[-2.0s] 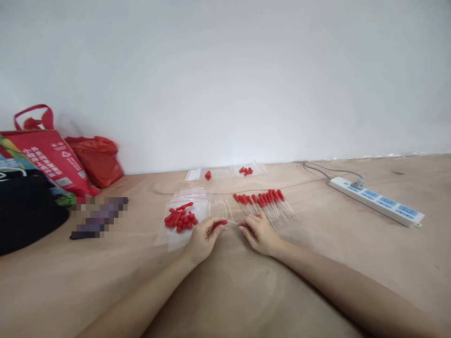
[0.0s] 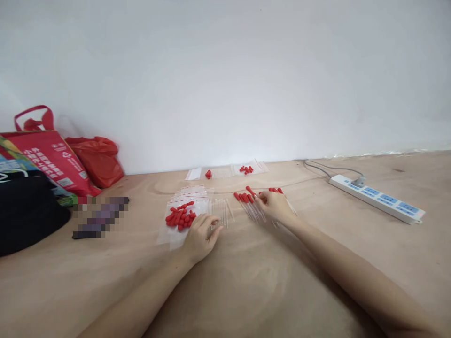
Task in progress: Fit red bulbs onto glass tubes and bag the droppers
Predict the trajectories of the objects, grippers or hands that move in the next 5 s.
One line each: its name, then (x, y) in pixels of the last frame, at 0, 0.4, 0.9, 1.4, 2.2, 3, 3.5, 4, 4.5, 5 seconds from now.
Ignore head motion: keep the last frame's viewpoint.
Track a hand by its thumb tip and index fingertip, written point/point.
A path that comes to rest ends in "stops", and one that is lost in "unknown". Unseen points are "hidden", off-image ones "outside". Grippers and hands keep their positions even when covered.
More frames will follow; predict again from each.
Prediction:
red rubber bulb: hidden hidden hidden (196, 207) (230, 231) (225, 230) (226, 236) (229, 239) (252, 189) (255, 194)
clear glass tube: hidden hidden hidden hidden (244, 221) (238, 230) (239, 234) (239, 237) (261, 199) (261, 204)
left hand: (219, 227)/(221, 225) (222, 231)/(217, 236) (197, 210)/(193, 211) (198, 209)/(193, 212) (230, 231)/(233, 232) (228, 231)/(229, 232) (230, 236)/(231, 238) (231, 238)/(233, 241) (202, 212)/(202, 207) (191, 216)/(190, 214)
right hand: (256, 201)/(257, 205) (257, 202)/(260, 202) (231, 207)/(236, 209) (233, 205)/(236, 207) (250, 224)/(246, 224) (244, 231)/(240, 233) (244, 234)/(241, 238) (241, 237)/(241, 244) (258, 201)/(258, 205) (257, 201)/(261, 202)

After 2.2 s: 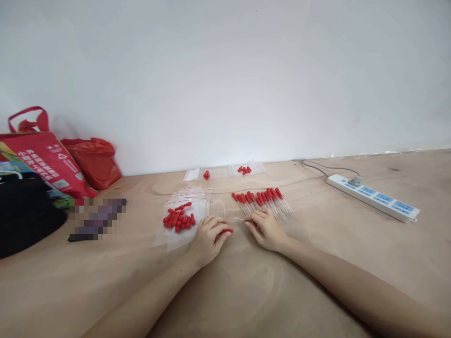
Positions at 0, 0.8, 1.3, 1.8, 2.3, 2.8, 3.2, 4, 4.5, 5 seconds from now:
red rubber bulb: (228, 231) (222, 231) (224, 237) (226, 239) (250, 189) (253, 194) hidden hidden hidden hidden
clear glass tube: (242, 221) (236, 230) (237, 234) (237, 237) (259, 199) (260, 204) hidden hidden hidden hidden
red rubber bulb: (187, 205) (187, 205) (187, 205) (187, 205) (187, 205) (187, 205) (188, 204) (186, 195) (221, 227) (222, 225)
left hand: (228, 232)/(231, 232) (226, 231)/(227, 233) (228, 236)/(229, 239) (228, 238)/(231, 241) (200, 213)/(200, 207) (189, 217)/(188, 215) (185, 204)/(193, 201) (190, 198)/(190, 196) (222, 229)/(220, 232) (225, 228)/(227, 222)
right hand: (248, 224)/(244, 224) (242, 231)/(238, 233) (242, 234)/(239, 238) (239, 237)/(239, 244) (256, 201)/(256, 205) (255, 201)/(259, 202) (228, 210)/(231, 206) (239, 213)/(234, 205) (247, 224)/(239, 221) (243, 227)/(235, 223)

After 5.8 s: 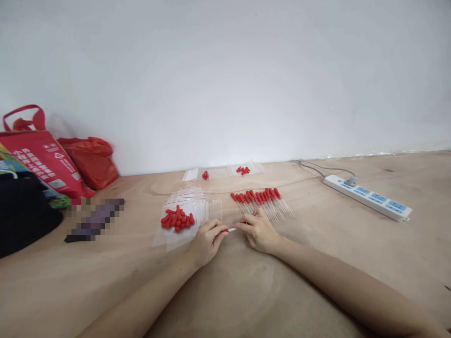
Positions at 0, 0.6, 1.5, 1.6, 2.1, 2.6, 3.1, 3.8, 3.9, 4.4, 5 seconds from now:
red rubber bulb: (224, 231) (227, 237) (249, 195) (249, 195) hidden hidden hidden hidden hidden hidden hidden
red rubber bulb: hidden hidden hidden hidden hidden hidden hidden (187, 195) (192, 196) (215, 227) (217, 230)
clear glass tube: hidden hidden hidden hidden hidden hidden hidden hidden (241, 204) (231, 226) (230, 229)
left hand: (226, 231)/(229, 233) (228, 237)/(231, 239) (217, 227)/(219, 215) (217, 228)/(219, 215) (203, 216)/(199, 201) (217, 220)/(214, 208) (187, 205)/(191, 206) (191, 198)/(190, 193) (195, 200)/(196, 196) (218, 230)/(220, 225) (219, 231)/(221, 232)
right hand: (246, 229)/(233, 228) (238, 235)/(234, 240) (251, 203)/(251, 203) (251, 203)/(251, 202) (216, 219)/(217, 211) (225, 221)/(225, 214) (237, 213)/(237, 212) (249, 212)/(245, 206) (249, 213)/(246, 210) (240, 227)/(237, 228) (238, 231)/(234, 231)

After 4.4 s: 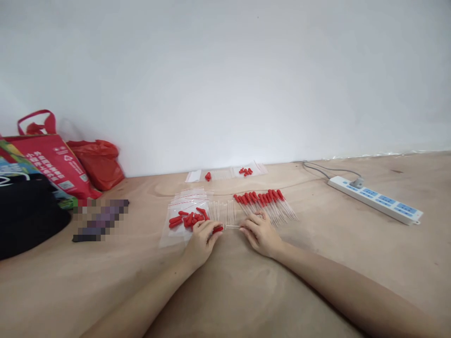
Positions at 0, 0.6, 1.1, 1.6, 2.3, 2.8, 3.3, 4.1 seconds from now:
red rubber bulb: (218, 228) (220, 232) (223, 239) (223, 241) (248, 197) (250, 197) hidden hidden
clear glass tube: (234, 227) (233, 231) (235, 235) (235, 239) (254, 209) (255, 207) hidden hidden
left hand: (221, 231)/(223, 226) (222, 232)/(224, 234) (225, 237)/(227, 241) (226, 242)/(228, 245) (218, 232)/(221, 221) (219, 234)/(222, 230) (201, 215)/(202, 216) (202, 204)/(204, 205)
right hand: (243, 229)/(240, 230) (241, 233)/(237, 232) (243, 233)/(241, 236) (240, 238)/(242, 242) (253, 212)/(253, 217) (255, 206)/(257, 206) (238, 207)/(241, 211) (240, 205)/(240, 203)

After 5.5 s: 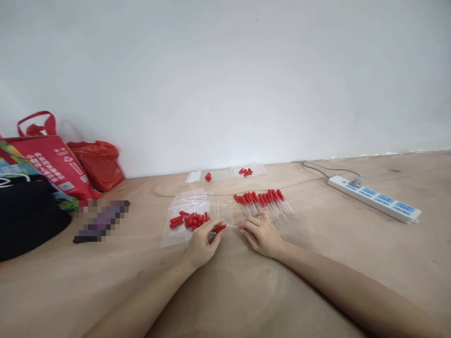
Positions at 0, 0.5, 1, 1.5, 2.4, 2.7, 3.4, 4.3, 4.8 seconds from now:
red rubber bulb: (220, 228) (222, 234) (222, 238) (223, 243) (256, 194) (261, 199) hidden hidden hidden
clear glass tube: (235, 227) (234, 232) (236, 235) (236, 239) (263, 204) hidden hidden hidden hidden
red rubber bulb: hidden hidden hidden hidden hidden hidden hidden (220, 217) (223, 226)
clear glass tube: hidden hidden hidden hidden hidden hidden hidden (249, 217) (238, 224)
left hand: (220, 232)/(225, 224) (224, 234)/(229, 236) (227, 238)/(229, 241) (228, 243)/(230, 246) (214, 228)/(217, 220) (213, 227)/(215, 220) (205, 221)/(204, 216) (218, 222)/(220, 219) (225, 228)/(222, 226)
right hand: (244, 230)/(240, 230) (243, 233)/(236, 234) (244, 235)/(239, 237) (239, 237)/(241, 244) (261, 202)/(260, 202) (258, 203)/(260, 202) (232, 206)/(235, 208) (252, 217)/(253, 220) (244, 226)/(242, 227)

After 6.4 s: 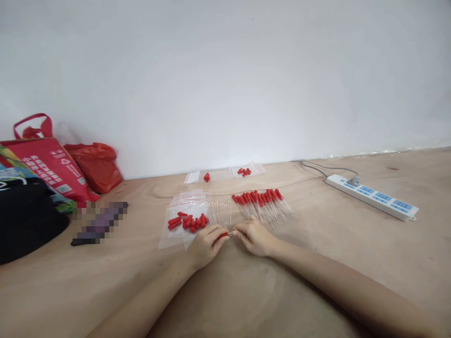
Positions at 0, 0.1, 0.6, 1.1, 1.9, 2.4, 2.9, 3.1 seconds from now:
red rubber bulb: (223, 235) (222, 235) (267, 195) hidden hidden hidden hidden hidden
red rubber bulb: hidden hidden hidden hidden (198, 221) (219, 230) (222, 232) (223, 235)
clear glass tube: hidden hidden hidden hidden hidden (245, 220) (234, 232) (235, 234)
left hand: (227, 236)/(229, 237) (226, 235)/(228, 235) (213, 229)/(214, 222) (210, 226)/(204, 216) (204, 217)/(204, 218) (224, 232)/(224, 225) (225, 234)/(229, 231) (225, 235)/(230, 234)
right hand: (234, 234)/(233, 239) (234, 236)/(233, 238) (267, 199)/(265, 198) (244, 206)/(247, 208) (229, 205)/(233, 209) (247, 223)/(248, 226) (241, 235)/(239, 236) (241, 234)/(238, 237)

